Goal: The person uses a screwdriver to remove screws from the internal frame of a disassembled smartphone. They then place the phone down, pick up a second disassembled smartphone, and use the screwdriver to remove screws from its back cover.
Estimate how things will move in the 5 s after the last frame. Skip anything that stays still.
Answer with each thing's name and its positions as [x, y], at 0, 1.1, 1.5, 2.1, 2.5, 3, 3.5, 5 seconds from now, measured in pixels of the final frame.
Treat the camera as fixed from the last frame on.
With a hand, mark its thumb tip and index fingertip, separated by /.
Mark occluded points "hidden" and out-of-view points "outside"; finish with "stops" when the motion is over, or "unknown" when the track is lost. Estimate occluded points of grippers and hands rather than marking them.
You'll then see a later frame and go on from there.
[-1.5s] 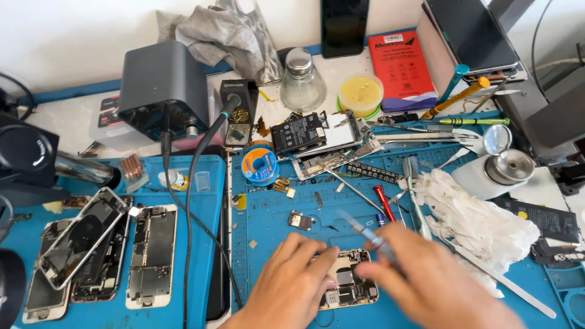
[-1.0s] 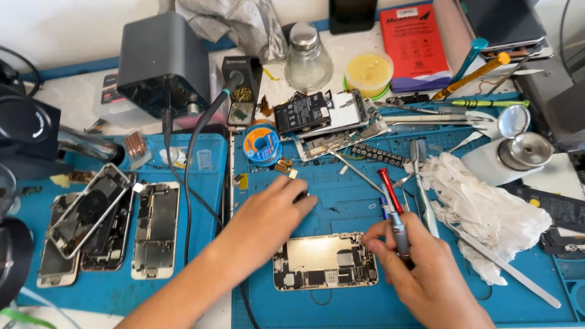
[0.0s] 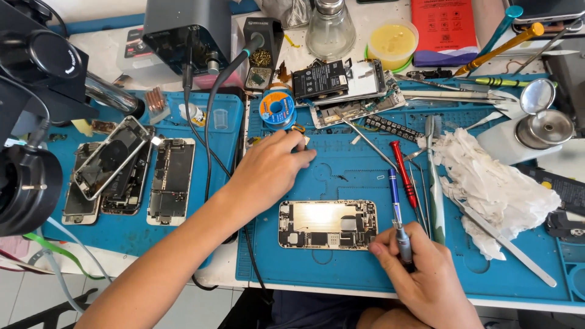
gray precision screwdriver: [402, 239] [403, 236] [391, 237] stops
left hand: [299, 161]/[307, 155] [122, 175]/[113, 159] [125, 184]/[126, 165] [309, 181]/[315, 177] [303, 181]/[314, 182] [321, 186]/[325, 191] [313, 160]/[315, 163] [293, 171]/[326, 162]
right hand: [376, 249]/[394, 253] [374, 251]/[394, 253] [375, 256]/[381, 242] stops

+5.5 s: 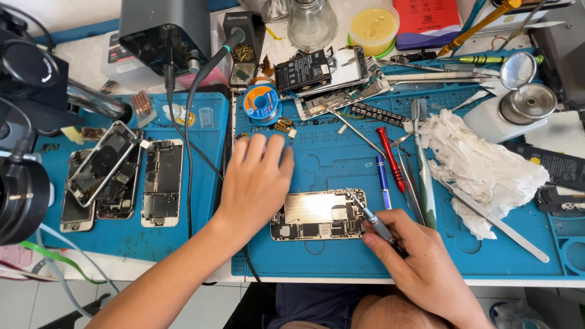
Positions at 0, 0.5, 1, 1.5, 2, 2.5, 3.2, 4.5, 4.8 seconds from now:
gray precision screwdriver: [376, 222] [384, 209] [412, 229] [422, 203] [368, 113] [368, 126] [359, 138] [337, 163] [342, 157]
opened phone chassis with shiny empty battery bay: [318, 215] [318, 215] [321, 216] [329, 216] [314, 196] stops
left hand: [284, 155]/[303, 145] [283, 164]/[305, 147] [338, 196]/[311, 182] [321, 239]/[331, 200] [310, 219]/[317, 176] [316, 220]/[321, 175] [317, 219]/[324, 175] [317, 220]/[309, 180] [319, 216]/[328, 172]
right hand: [367, 238]/[368, 227] [375, 229]/[374, 220] [419, 219]/[405, 198] [393, 199]/[391, 184] [355, 134]/[368, 84] [355, 144]/[384, 103] [347, 158]/[372, 121] [334, 179]/[337, 154] [340, 175]/[347, 145]

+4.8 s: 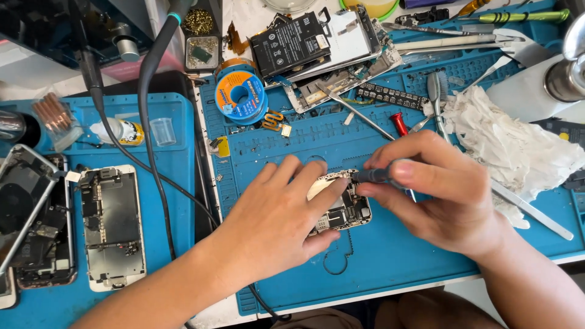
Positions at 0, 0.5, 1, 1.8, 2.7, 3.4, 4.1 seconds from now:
gray precision screwdriver: [378, 175] [381, 175] [391, 178] [371, 185] [359, 180] [374, 175] [367, 169]
opened phone chassis with shiny empty battery bay: [320, 205] [319, 206] [319, 205] [310, 202] [317, 216] [319, 207] [317, 206]
left hand: [336, 235]/[342, 181] [337, 235]/[342, 181] [335, 239]/[329, 181] [339, 234]/[333, 178] [320, 183]/[316, 175] [327, 203]/[334, 183] [338, 241]/[328, 191]
right hand: [367, 191]/[397, 167] [377, 194]/[401, 170] [397, 194]/[423, 180] [364, 207]/[378, 193] [357, 184]/[372, 179] [387, 186]/[391, 173] [366, 185]/[377, 166]

